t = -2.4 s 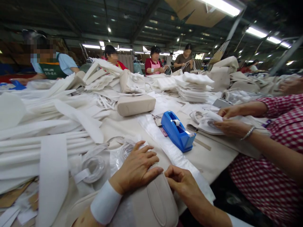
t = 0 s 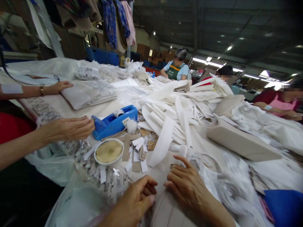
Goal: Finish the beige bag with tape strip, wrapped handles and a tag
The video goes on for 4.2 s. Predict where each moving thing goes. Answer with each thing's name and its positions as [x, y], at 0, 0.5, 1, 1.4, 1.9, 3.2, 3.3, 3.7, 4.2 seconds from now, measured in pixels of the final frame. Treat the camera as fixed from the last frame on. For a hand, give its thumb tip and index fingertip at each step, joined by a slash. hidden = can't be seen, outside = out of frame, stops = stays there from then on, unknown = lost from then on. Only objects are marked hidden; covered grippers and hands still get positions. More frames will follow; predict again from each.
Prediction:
beige bag with wrapped handles: [185, 205] [187, 203] [185, 197] [185, 195] [185, 196] [194, 197] [196, 198] [189, 200] [194, 198]
white foam strip: [162, 141] [162, 141] [162, 141] [162, 141] [162, 141] [162, 141] [162, 141] [165, 138] [153, 195]
left hand: [154, 200]/[159, 189] outside/[163, 207] [171, 212]/[155, 219] [166, 208]/[162, 209] [170, 210]/[161, 203] unknown
right hand: [166, 182]/[172, 190] [171, 178]/[175, 190] [170, 180]/[173, 189] [172, 178]/[175, 187] [172, 177]/[175, 186] [171, 172]/[174, 184] [173, 171]/[175, 183] [174, 173]/[176, 186] [180, 174]/[181, 188]

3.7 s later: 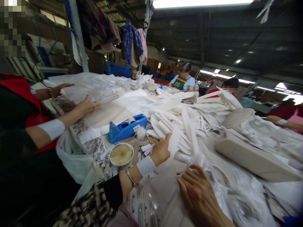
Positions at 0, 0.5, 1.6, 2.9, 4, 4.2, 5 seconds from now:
beige bag with wrapped handles: [194, 208] [198, 205] [188, 216] [190, 209] [191, 214] [190, 219] [194, 218]
white foam strip: [171, 146] [160, 198] [155, 206] [167, 196] [168, 180] [169, 182] [166, 183]
left hand: [169, 153]/[171, 134] [157, 204]/[171, 189] [134, 217]/[161, 220] [159, 205]/[166, 210] unknown
right hand: [180, 179]/[181, 192] [186, 181]/[187, 195] [175, 180]/[178, 194] [176, 184]/[180, 194] [181, 183]/[178, 188] [183, 187]/[177, 189] [176, 185]/[175, 191]

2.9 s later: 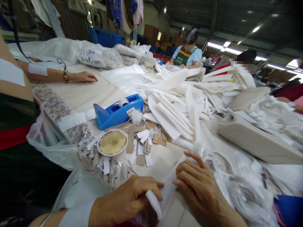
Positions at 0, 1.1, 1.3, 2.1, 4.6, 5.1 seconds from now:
beige bag with wrapped handles: [194, 208] [196, 214] [193, 216] [197, 216] hidden [220, 201]
white foam strip: [166, 188] [169, 172] [169, 173] [166, 173] hidden hidden
right hand: [177, 177]/[181, 188] [183, 176]/[179, 183] [185, 181]/[179, 185] [177, 179]/[177, 187] unknown

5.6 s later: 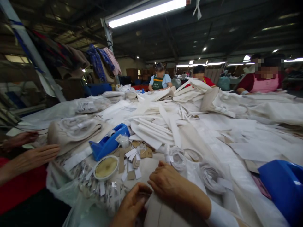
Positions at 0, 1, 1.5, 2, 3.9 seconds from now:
beige bag with wrapped handles: [175, 205] hidden hidden [168, 182] [180, 198]
left hand: [152, 199]/[153, 194] [55, 122]/[72, 138] [60, 124]/[71, 140] [147, 187]/[151, 185] unknown

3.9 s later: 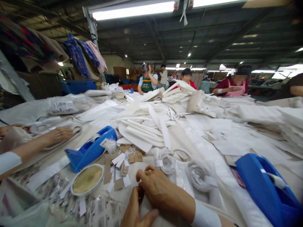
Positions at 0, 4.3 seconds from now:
beige bag with wrapped handles: [173, 205] [160, 91]
right hand: [142, 188]/[138, 184] [174, 90]/[175, 93]

